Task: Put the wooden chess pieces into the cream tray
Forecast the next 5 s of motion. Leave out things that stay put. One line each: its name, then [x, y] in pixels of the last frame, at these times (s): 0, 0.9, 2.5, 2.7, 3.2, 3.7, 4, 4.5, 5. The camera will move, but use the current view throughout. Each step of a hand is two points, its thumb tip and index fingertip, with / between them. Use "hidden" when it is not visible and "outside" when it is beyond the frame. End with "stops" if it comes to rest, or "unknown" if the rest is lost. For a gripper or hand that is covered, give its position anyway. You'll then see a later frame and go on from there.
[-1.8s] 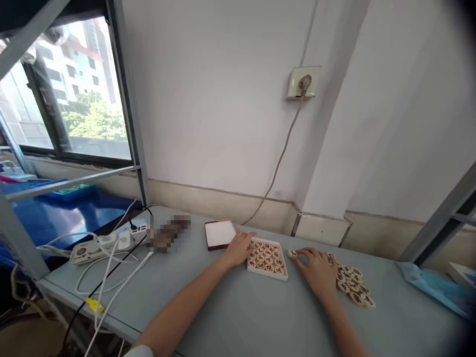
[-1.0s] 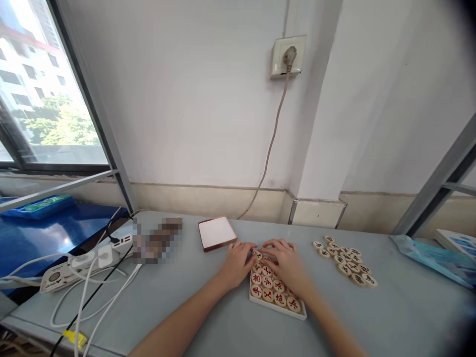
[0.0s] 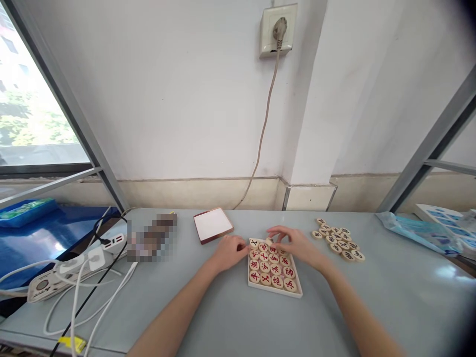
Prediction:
cream square tray: [274, 267] [264, 253] stops
round wooden chess piece: [269, 241] [253, 234] stops
round wooden chess piece: hidden [312, 234] [262, 235] stops
round wooden chess piece: hidden hidden hidden [287, 229] [271, 236] stops
round wooden chess piece: hidden hidden hidden hidden hidden hidden hidden [288, 230] [243, 242]
left hand: [250, 246]/[242, 256] [242, 242]/[240, 249] [243, 240]/[241, 251] [243, 240]/[242, 251] [244, 241]/[241, 252] [243, 241]/[242, 251] [243, 242]/[242, 249] [243, 242]/[242, 250] [241, 237]/[240, 249]
right hand: [273, 242]/[268, 233] [311, 235]/[311, 239] unknown

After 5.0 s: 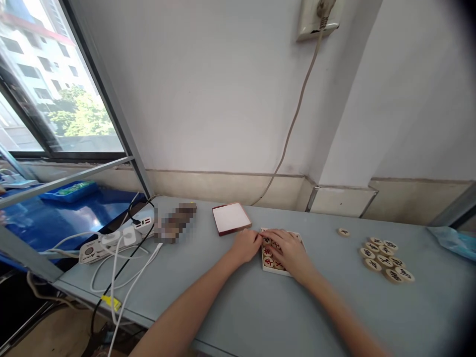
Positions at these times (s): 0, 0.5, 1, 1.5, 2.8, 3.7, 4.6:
round wooden chess piece: [344, 232] [338, 237] [286, 237] [273, 237] stops
round wooden chess piece: hidden hidden hidden hidden [312, 236] [283, 240] [282, 238]
left hand: [260, 235]/[258, 246] [268, 238]/[260, 248] [273, 250]/[255, 256] [260, 248]/[257, 257] [258, 240]/[255, 248] stops
right hand: [268, 243]/[258, 236] [334, 237]/[338, 231] [290, 235]/[290, 233] [292, 235]/[286, 231] [306, 234]/[302, 229] [288, 241]/[281, 234] [289, 241]/[286, 237]

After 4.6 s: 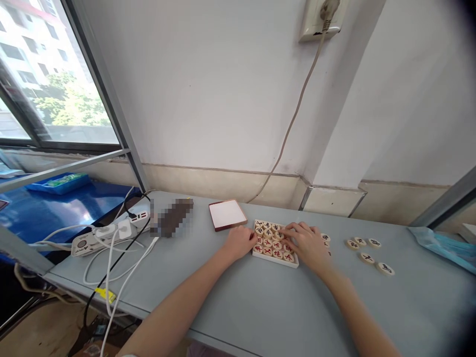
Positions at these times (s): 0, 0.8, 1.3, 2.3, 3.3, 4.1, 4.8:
left hand: [254, 235]/[251, 243] [255, 233]/[251, 242] [255, 235]/[254, 229] [256, 234]/[254, 227] [256, 234]/[253, 226] [256, 233]/[251, 229] [256, 234]/[250, 243]
right hand: [283, 237]/[280, 234] [292, 232]/[288, 228] [305, 231]/[302, 224] [288, 239]/[281, 233] [288, 240]/[287, 235] unknown

